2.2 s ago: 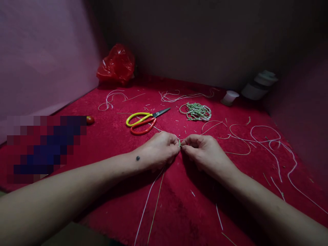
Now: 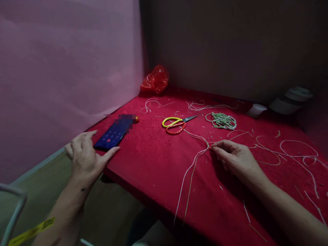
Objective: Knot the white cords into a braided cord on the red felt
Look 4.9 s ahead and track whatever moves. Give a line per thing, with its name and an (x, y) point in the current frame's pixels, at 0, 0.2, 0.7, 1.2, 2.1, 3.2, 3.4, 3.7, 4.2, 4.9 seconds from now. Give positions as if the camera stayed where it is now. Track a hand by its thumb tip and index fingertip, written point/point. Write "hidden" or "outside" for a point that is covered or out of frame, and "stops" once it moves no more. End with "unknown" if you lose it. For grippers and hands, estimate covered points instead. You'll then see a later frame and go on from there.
left hand: (115, 144)/(97, 131) (108, 141)/(94, 129) (107, 139)/(96, 126) unknown

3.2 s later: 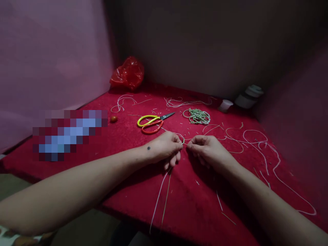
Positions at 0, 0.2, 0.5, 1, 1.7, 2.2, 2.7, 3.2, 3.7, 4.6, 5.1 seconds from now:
left hand: (184, 147)/(182, 155) (184, 147)/(182, 154) (185, 145)/(183, 152) (183, 145)/(182, 153) (184, 145)/(181, 153) (185, 145)/(181, 153) (184, 145)/(181, 153) (182, 143)/(183, 150) (183, 147)/(180, 154) (192, 158)/(195, 159) (192, 163)/(184, 167)

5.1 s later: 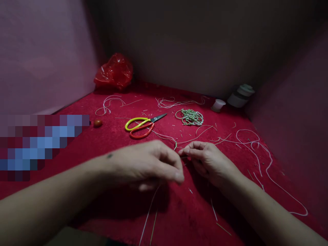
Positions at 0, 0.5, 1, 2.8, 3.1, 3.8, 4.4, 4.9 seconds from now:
right hand: (183, 150)/(184, 152) (185, 151)/(187, 153) (189, 156)/(178, 154) (253, 117)/(256, 123) (256, 123)/(256, 114) (183, 149)/(182, 152) (185, 150)/(183, 152) (183, 152)/(182, 156)

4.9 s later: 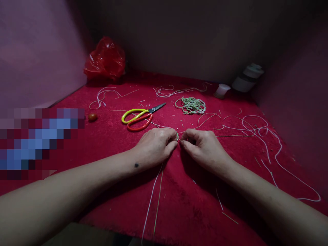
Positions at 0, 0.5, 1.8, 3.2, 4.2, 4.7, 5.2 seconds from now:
white cords with a short braided section: (178, 137) (178, 137) (184, 143) (188, 146) (184, 143) (176, 141) (177, 139)
left hand: (174, 142)/(174, 146) (177, 144)/(175, 149) (143, 124)/(147, 127) (183, 145)/(180, 144) (191, 157)/(179, 148) (113, 120)/(125, 114) (10, 131)/(19, 123)
right hand: (184, 142)/(184, 146) (185, 142)/(183, 146) (187, 140)/(191, 144) (180, 147)/(183, 151) (185, 140)/(189, 149) stops

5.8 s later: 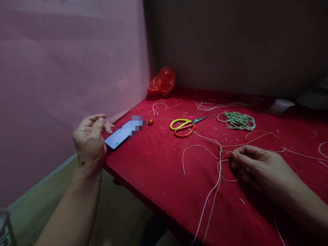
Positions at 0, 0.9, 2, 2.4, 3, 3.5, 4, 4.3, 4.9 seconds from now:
left hand: (104, 120)/(107, 116) (218, 160)/(221, 158) unknown
right hand: (231, 151)/(235, 163) (231, 152)/(234, 163) (232, 151)/(235, 161) (232, 152)/(235, 162) (233, 152)/(236, 160) (242, 148)/(243, 154) (292, 133)/(301, 136) (327, 132)/outside (319, 134)/(319, 133)

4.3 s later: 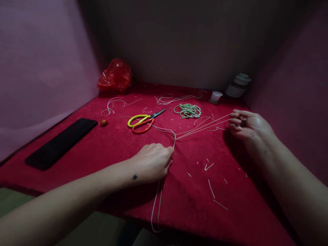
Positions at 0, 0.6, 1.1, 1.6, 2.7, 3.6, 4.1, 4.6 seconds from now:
left hand: (171, 160)/(167, 162) (174, 158)/(166, 160) (175, 143)/(172, 149) (173, 144)/(172, 148) (174, 140)/(173, 147) (172, 140)/(178, 139) (174, 142)/(178, 140) (174, 142)/(177, 143)
right hand: (234, 113)/(240, 114) (230, 115)/(230, 114) (180, 142)/(179, 144) (182, 139)/(181, 142) (180, 141)/(176, 140) (179, 147)/(172, 141) (180, 147)/(174, 147) (180, 145)/(175, 146)

